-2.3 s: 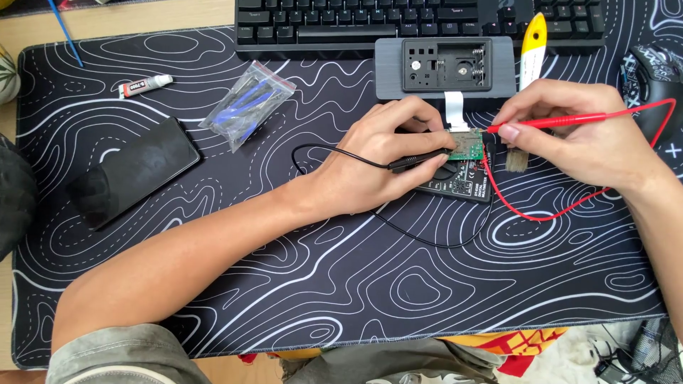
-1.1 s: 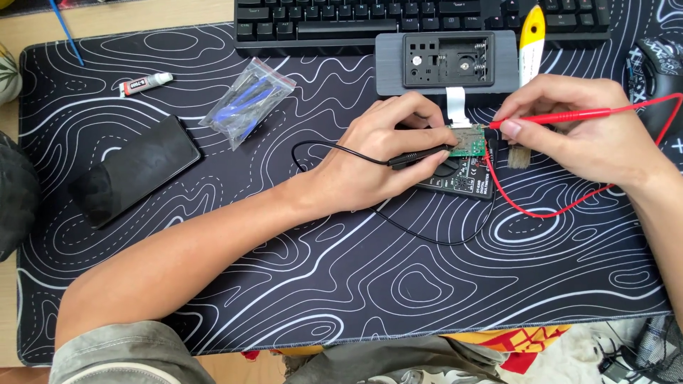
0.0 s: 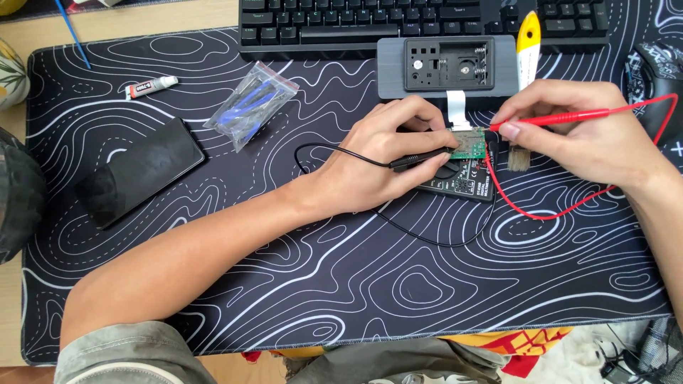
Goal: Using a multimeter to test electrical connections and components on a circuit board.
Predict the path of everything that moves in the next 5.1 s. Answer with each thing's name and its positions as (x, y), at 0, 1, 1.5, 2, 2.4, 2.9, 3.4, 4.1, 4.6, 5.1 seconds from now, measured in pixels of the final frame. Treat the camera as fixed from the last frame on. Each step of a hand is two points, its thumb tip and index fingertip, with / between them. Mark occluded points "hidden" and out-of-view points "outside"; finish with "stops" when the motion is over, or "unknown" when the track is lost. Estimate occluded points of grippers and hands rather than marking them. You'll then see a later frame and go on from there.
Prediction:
red multimeter probe: (549, 119) (549, 121) (549, 118) (551, 34) (545, 36) (588, 64) (588, 71) (641, 77) (655, 81) (664, 84)
right hand: (502, 131)/(496, 126) (502, 131)/(496, 126) (504, 129)/(498, 123) (527, 26)/(520, 18) (527, 28)/(520, 12) (558, 36)/(552, 37) (554, 44)/(547, 43) (592, 56)/(575, 50) unknown

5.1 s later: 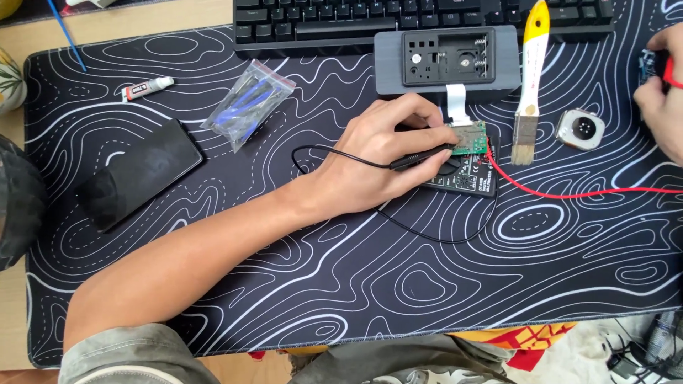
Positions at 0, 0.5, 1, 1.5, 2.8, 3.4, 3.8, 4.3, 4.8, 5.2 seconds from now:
red multimeter probe: (670, 71) (671, 74) (670, 73) (667, 77) (534, 129) (535, 132) (532, 133) (535, 134) (537, 136) hidden
black patterned computer mouse: (657, 75) (658, 76) (659, 75) (656, 77) (649, 87) (649, 87) (649, 87) (649, 87) (649, 87) (654, 75)
right hand: (653, 78)/(651, 45) (652, 79)/(651, 46) (653, 81)/(651, 48) (651, 79)/(646, 47) (509, 138)/(504, 127) (504, 139)/(501, 128) (503, 140)/(499, 128) (506, 140)/(500, 127) (505, 142)/(501, 132) (618, 64)/(650, 82)

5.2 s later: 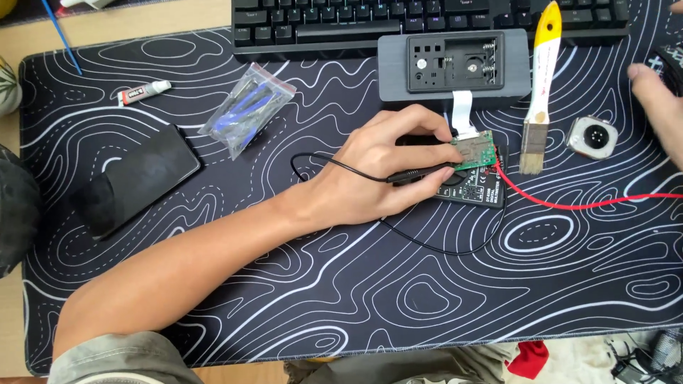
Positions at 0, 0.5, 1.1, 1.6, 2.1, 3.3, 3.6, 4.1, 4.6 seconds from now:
red multimeter probe: hidden hidden hidden hidden (677, 61) (676, 54) (607, 80) (547, 137) (549, 140)
black patterned computer mouse: (667, 75) (663, 78) (658, 81) (658, 80) (651, 59) (648, 53) (661, 37) stops

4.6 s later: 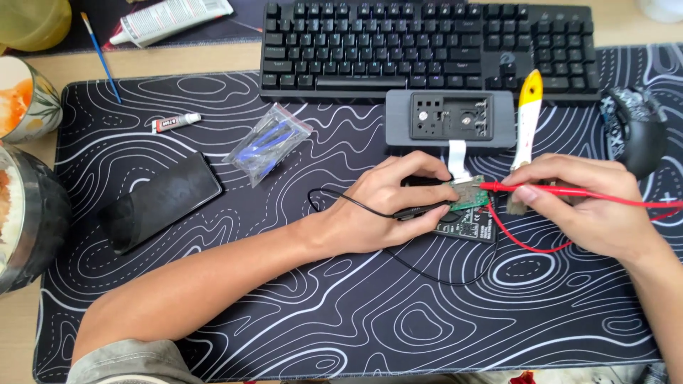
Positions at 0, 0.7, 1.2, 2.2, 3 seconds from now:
red multimeter probe: (537, 189) (659, 98) (664, 100) (653, 96) (656, 116)
black patterned computer mouse: (635, 130) (642, 115) (649, 121) (630, 111) (635, 114)
right hand: (518, 190)/(508, 182) (627, 126)/(642, 86) (636, 131)/(646, 96) (616, 121)/(632, 88) (627, 116)/(643, 83)

